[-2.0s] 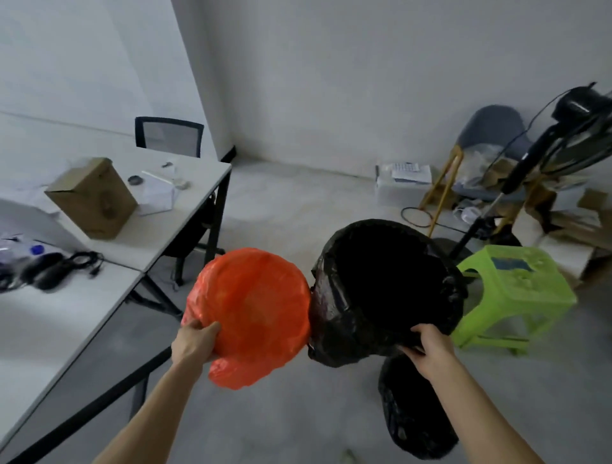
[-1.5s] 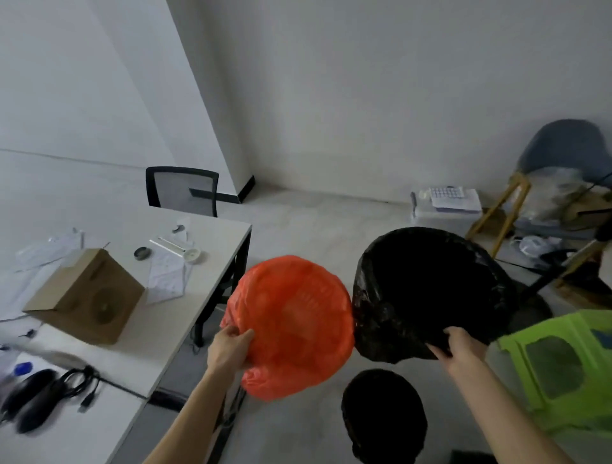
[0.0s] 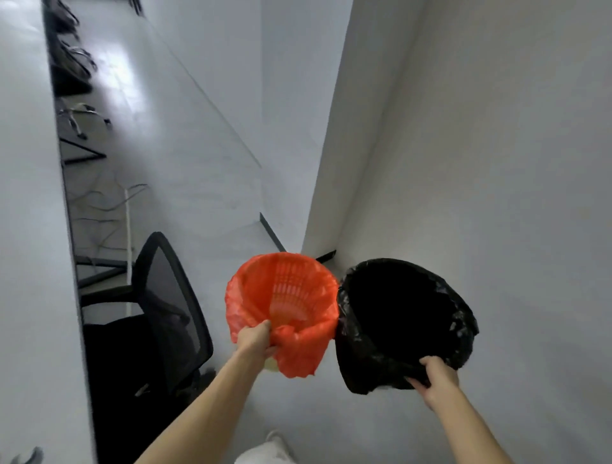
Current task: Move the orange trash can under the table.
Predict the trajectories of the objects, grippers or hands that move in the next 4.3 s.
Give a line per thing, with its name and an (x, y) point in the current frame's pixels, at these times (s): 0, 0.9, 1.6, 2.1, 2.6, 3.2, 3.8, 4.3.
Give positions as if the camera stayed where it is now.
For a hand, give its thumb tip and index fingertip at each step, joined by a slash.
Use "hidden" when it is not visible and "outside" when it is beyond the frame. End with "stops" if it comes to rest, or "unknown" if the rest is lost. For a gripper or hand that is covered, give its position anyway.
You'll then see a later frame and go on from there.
trash can with orange liner: (283, 311) (207, 196) (144, 184) (141, 227) (144, 250) (159, 198) (144, 94) (139, 38)
large trash can with black liner: (404, 323) (287, 177) (202, 147) (158, 179) (145, 201) (133, 158) stops
left hand: (269, 324)/(264, 329) (194, 202)/(189, 210) (138, 197)/(133, 208) (142, 244)/(141, 253) (146, 267)/(145, 277) (148, 211)/(152, 218) (119, 103)/(119, 108) (116, 38)/(113, 43)
right hand: (420, 363)/(431, 358) (307, 204)/(307, 206) (227, 166)/(236, 164) (186, 194)/(190, 193) (174, 218)/(175, 221) (170, 189)/(178, 191) (172, 86)/(173, 87) (165, 34)/(167, 35)

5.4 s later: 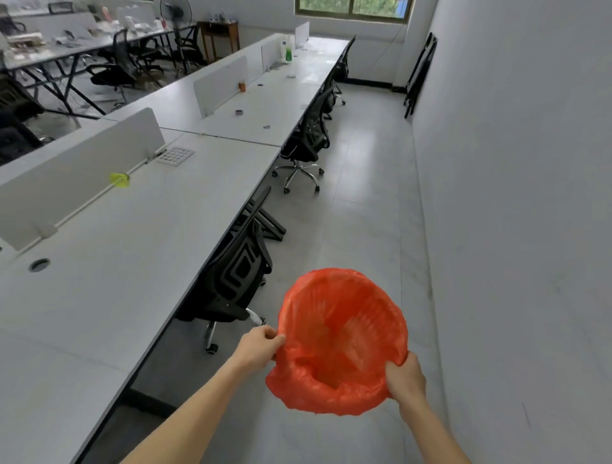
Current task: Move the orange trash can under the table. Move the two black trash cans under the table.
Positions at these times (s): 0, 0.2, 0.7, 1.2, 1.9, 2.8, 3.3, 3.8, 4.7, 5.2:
trash can with orange liner: (339, 340) (343, 305) (345, 245) (328, 258) (312, 267) (307, 266) (307, 266) hidden hidden hidden
left hand: (284, 335)/(284, 341) (299, 274)/(299, 281) (306, 199)/(305, 203) (304, 220)/(304, 222) (304, 240)/(298, 233) (308, 192)/(300, 192) (318, 249)/(305, 255) (426, 420)/(412, 444) unknown
right hand: (390, 362)/(391, 355) (387, 292)/(389, 288) (372, 198)/(373, 197) (348, 202)/(350, 203) (328, 231)/(328, 232) (316, 174)/(313, 178) (308, 179)/(302, 188) (331, 291)/(323, 304) unknown

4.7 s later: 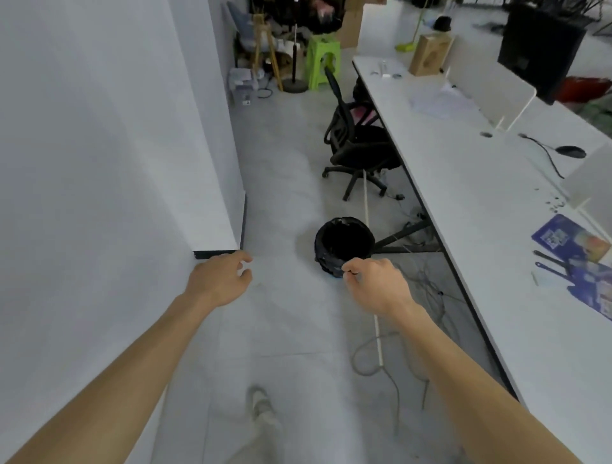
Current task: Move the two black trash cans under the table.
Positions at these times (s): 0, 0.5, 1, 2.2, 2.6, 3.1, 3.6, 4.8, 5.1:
pink trash can with black liner: hidden (366, 98) (366, 98) (366, 98) (366, 98) (366, 98) (366, 98) (381, 59) (363, 27)
trash can with crumpled black liner: hidden hidden (372, 78) (372, 78) (372, 78) (372, 78) (372, 78) (382, 55) (382, 36)
left hand: (249, 267)/(251, 255) (259, 143)/(261, 143) (273, 87)/(273, 88) (308, 17)/(309, 20) (326, 16)/(327, 19) (355, 22)/(356, 25) (368, 50)/(366, 54) (373, 49)/(371, 52) (374, 31)/(373, 34)
right hand: (349, 273)/(344, 268) (317, 149)/(314, 156) (314, 83)/(312, 88) (332, 19)/(331, 23) (345, 18)/(346, 23) (365, 28)/(368, 34) (371, 60)/(372, 67) (368, 52)/(370, 57) (349, 23)/(348, 26)

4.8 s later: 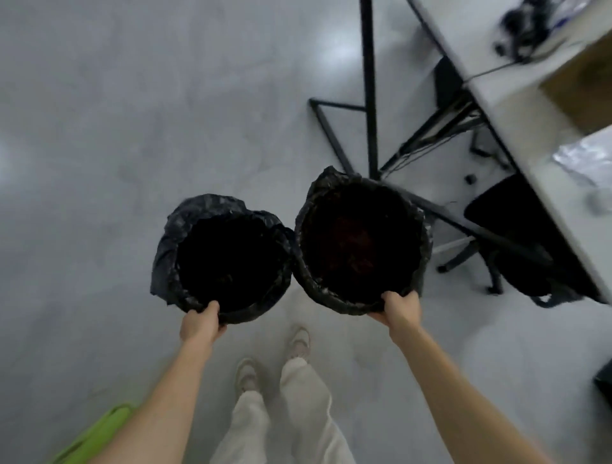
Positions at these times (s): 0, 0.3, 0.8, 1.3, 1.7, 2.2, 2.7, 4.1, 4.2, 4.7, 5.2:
pink trash can with black liner: (362, 244) (582, 340) outside outside outside outside outside outside outside outside outside
trash can with crumpled black liner: (225, 258) (351, 256) outside outside outside outside outside outside outside outside outside
left hand: (216, 306)/(208, 311) (323, 308)/(309, 309) outside outside outside outside outside outside outside outside outside
right hand: (386, 300)/(400, 283) (581, 441)/(601, 425) outside outside outside outside outside outside outside outside outside

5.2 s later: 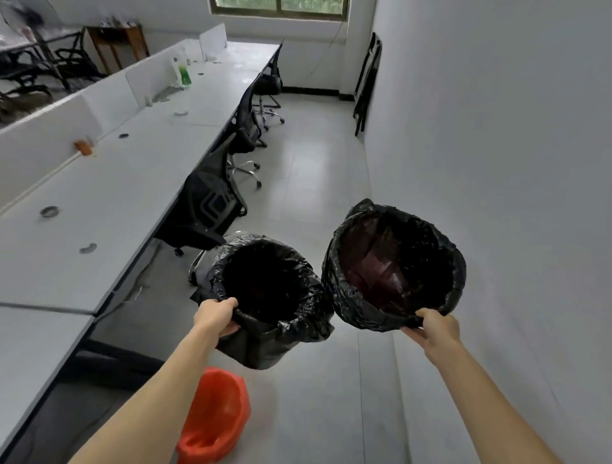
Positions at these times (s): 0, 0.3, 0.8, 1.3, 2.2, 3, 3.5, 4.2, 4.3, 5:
pink trash can with black liner: (394, 267) (386, 183) (363, 122) (323, 114) (282, 183) (285, 130) (285, 130) hidden hidden hidden
trash can with crumpled black liner: (263, 297) (294, 214) (303, 164) (285, 154) (277, 201) (286, 154) (309, 97) (323, 69) (319, 68) (310, 68)
left hand: (236, 302)/(232, 310) (271, 212)/(270, 216) (286, 161)/(284, 166) (276, 159)/(275, 162) (273, 209)/(274, 211) (278, 156)/(276, 159) (293, 100)/(293, 101) (307, 67)/(306, 70) (304, 66)/(303, 68) (298, 62)/(297, 67)
right hand: (417, 316)/(422, 307) (399, 225)/(403, 224) (376, 154)/(379, 155) (339, 138)/(340, 140) (300, 197)/(299, 199) (294, 149)/(300, 156) (325, 97)/(328, 98) (335, 70)/(335, 69) (330, 68)/(331, 68) (322, 68)/(324, 72)

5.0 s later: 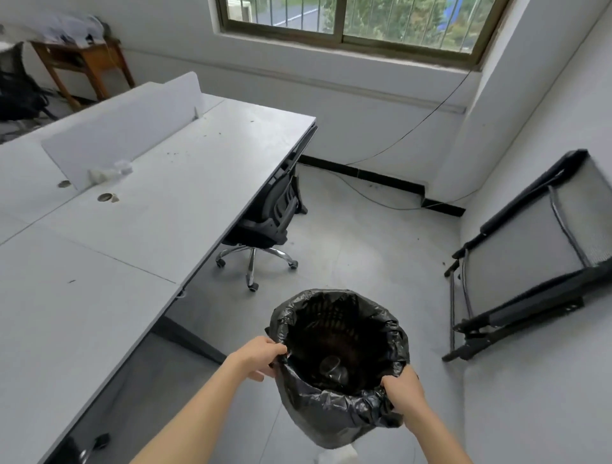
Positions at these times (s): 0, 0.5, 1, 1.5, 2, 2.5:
trash can with crumpled black liner: (338, 364) (357, 253) (354, 234) (353, 215) (348, 217) (355, 181)
left hand: (285, 346)/(282, 351) (316, 263)/(317, 268) (318, 243)/(319, 243) (338, 229)/(338, 232) (338, 232)/(337, 220) (343, 199)/(339, 198)
right hand: (390, 383)/(395, 371) (384, 256)/(393, 251) (372, 230)/(378, 226) (366, 215)/(372, 214) (357, 228)/(360, 228) (359, 187)/(356, 190)

